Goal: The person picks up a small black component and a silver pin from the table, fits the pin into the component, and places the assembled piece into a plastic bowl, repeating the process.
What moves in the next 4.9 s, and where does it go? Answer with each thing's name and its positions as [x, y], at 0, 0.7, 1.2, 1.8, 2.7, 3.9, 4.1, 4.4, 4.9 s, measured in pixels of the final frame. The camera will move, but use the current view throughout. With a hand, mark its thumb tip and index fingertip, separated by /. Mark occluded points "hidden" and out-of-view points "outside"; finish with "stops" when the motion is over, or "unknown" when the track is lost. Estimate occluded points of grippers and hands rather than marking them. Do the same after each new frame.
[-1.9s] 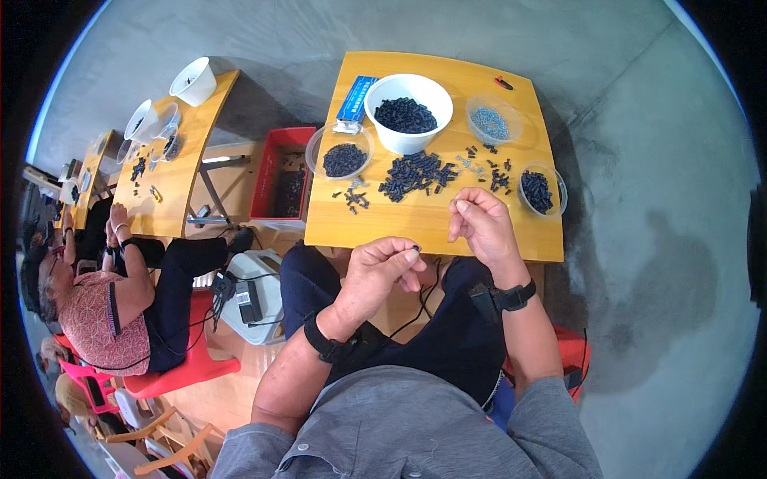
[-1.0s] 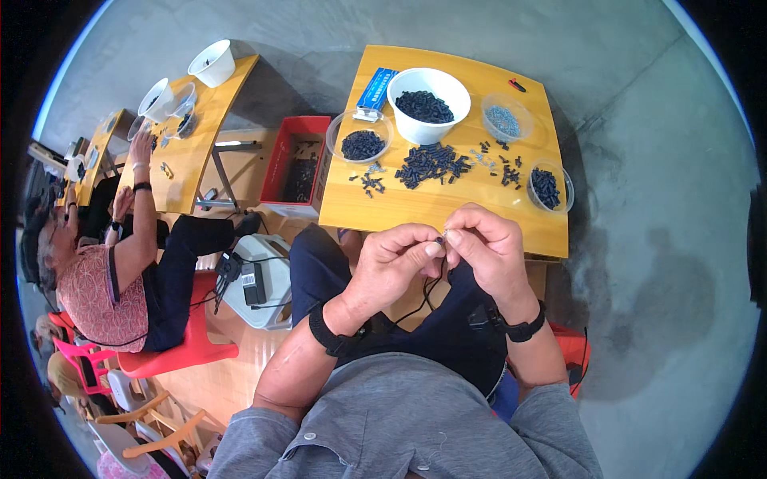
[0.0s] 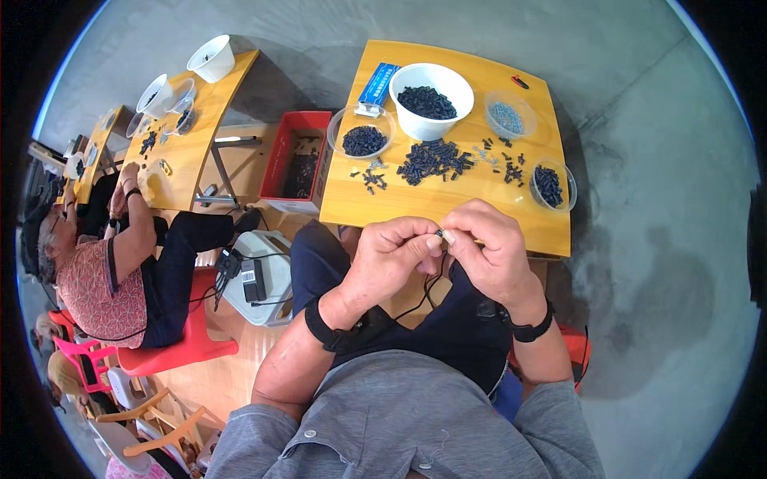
small black plastic housing: [439, 232] [438, 230] [441, 233] [440, 237] [429, 259] [423, 230] [424, 228] [428, 233] hidden
small black plastic insert: hidden hidden hidden hidden hidden [455, 185] [458, 195] [445, 218] [437, 230]
left hand: [434, 240]/[440, 236] [435, 234]/[443, 235] [436, 238]/[444, 239] [436, 243]/[444, 243] [427, 264]/[431, 265] [419, 235]/[425, 233] [420, 235]/[427, 232] [424, 240]/[430, 237] unknown
right hand: [454, 234]/[451, 228] [451, 230]/[451, 226] [451, 234]/[454, 229] [450, 242]/[452, 233] [454, 188]/[455, 185] [463, 184]/[457, 182] [467, 191]/[462, 187] [456, 219]/[450, 213] [447, 233]/[442, 226]

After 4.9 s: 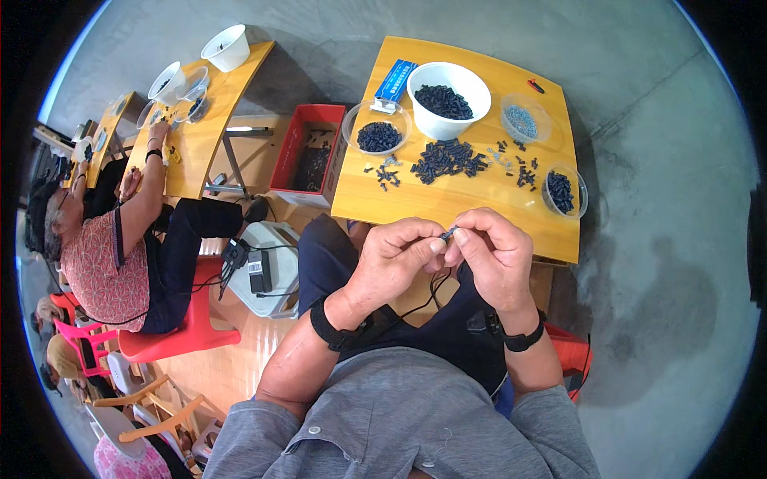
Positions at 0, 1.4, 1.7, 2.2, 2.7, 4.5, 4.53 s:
small black plastic housing: hidden [447, 241] [448, 241] [449, 245] [444, 244] [465, 278] [466, 278]
right hand: [462, 233]/[458, 226] [463, 236]/[459, 232] [463, 237]/[458, 231] [463, 242]/[459, 235] [456, 249]/[450, 241] [469, 255]/[467, 296] [468, 255]/[468, 297]

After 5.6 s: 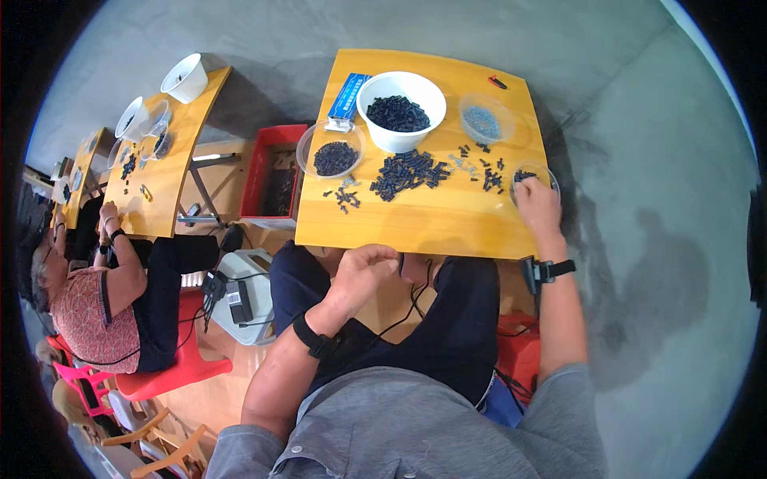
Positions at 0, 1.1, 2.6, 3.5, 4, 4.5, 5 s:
small black plastic housing: hidden [417, 203] [401, 269] [403, 269] [406, 249] [400, 250] [401, 253]
tiny silver pin: hidden hidden hidden hidden [446, 199] [409, 245] [403, 249]
left hand: [392, 266]/[396, 257] [393, 230]/[393, 221] [396, 269]/[403, 270] [396, 271]/[405, 272] [397, 254]/[407, 248] stops
right hand: [516, 186]/[521, 189] [421, 208]/[417, 207] [479, 180]/[480, 177] [483, 181]/[482, 177] [454, 199]/[447, 199] [417, 242]/[413, 240] [410, 247]/[408, 250]

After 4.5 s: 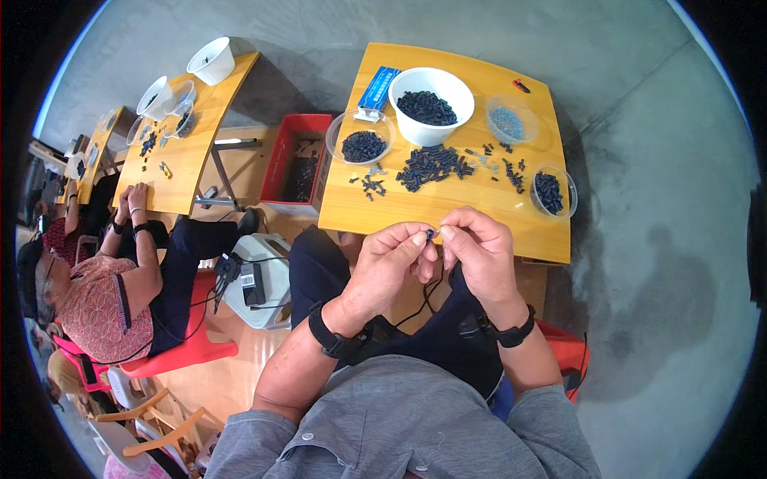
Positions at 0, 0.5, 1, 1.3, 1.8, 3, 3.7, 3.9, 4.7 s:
small black plastic housing: [429, 235] [430, 238] [424, 241] [425, 236] [424, 242] hidden [428, 263] stops
left hand: [420, 235]/[434, 235] [420, 239]/[435, 238] [415, 236]/[430, 239] [417, 231]/[433, 237] [417, 236]/[433, 243] [426, 266]/[432, 273] stops
right hand: [447, 228]/[443, 226] [440, 232]/[437, 235] [435, 245]/[432, 233] [428, 257]/[427, 231] [430, 251]/[430, 238] [426, 273]/[436, 268] [447, 205]/[449, 203] [448, 188]/[446, 182] [441, 187]/[441, 183]

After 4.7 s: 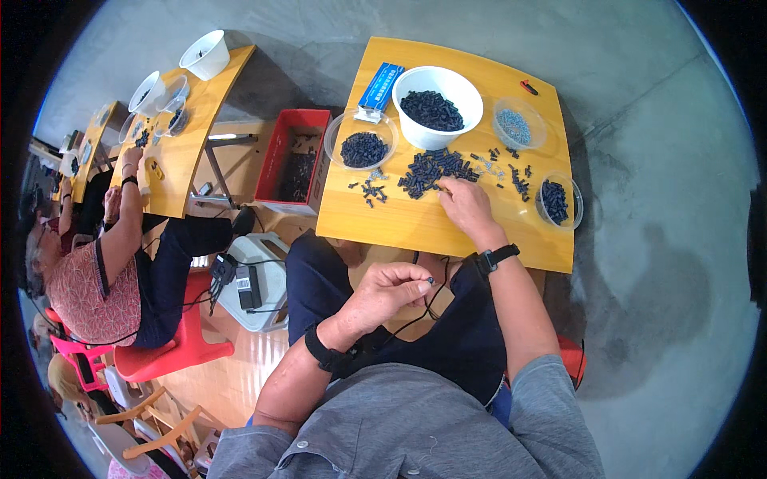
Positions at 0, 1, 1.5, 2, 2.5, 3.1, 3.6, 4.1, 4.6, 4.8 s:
small black plastic housing: [430, 280] [432, 263] [440, 278] [443, 286] [443, 285] [440, 289] [442, 292] [445, 287] [446, 284] [445, 280]
small black plastic insert: hidden [467, 209] [460, 267] [455, 280] [451, 284] [445, 287] hidden hidden hidden hidden
left hand: [427, 284]/[434, 287] [425, 269]/[434, 265] [434, 284]/[444, 278] [439, 293]/[449, 291] [439, 293]/[450, 288] [438, 293]/[449, 292] [440, 297]/[449, 299] [443, 293]/[451, 294] stops
right hand: [444, 193]/[444, 189] [471, 212]/[468, 204] [469, 269]/[465, 260] [465, 280]/[462, 275] [462, 285]/[457, 282] [455, 288]/[452, 285] [454, 290]/[451, 285] [458, 286]/[450, 282] [458, 283]/[449, 280] [456, 279]/[450, 276]

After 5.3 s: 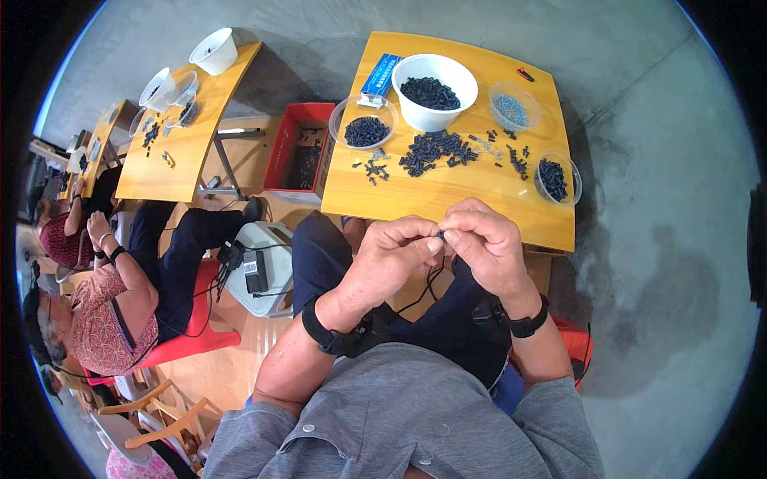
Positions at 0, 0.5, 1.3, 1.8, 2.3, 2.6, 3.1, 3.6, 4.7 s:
small black plastic housing: [440, 235] [449, 240] [454, 241] [456, 242] hidden hidden hidden hidden hidden
left hand: [439, 242]/[447, 242] [445, 250]/[454, 247] [444, 267]/[461, 259] [447, 250]/[461, 240] [415, 228]/[418, 220] [412, 219]/[413, 215] [402, 219]/[402, 215] [402, 218]/[403, 216] [409, 217]/[413, 214]
right hand: [451, 234]/[445, 230] [475, 215]/[448, 269] [443, 242]/[443, 276] [464, 222]/[458, 254] [558, 172]/[567, 187] [495, 173]/[499, 174] [437, 173]/[434, 162] [436, 170]/[434, 168] [421, 196]/[417, 187]

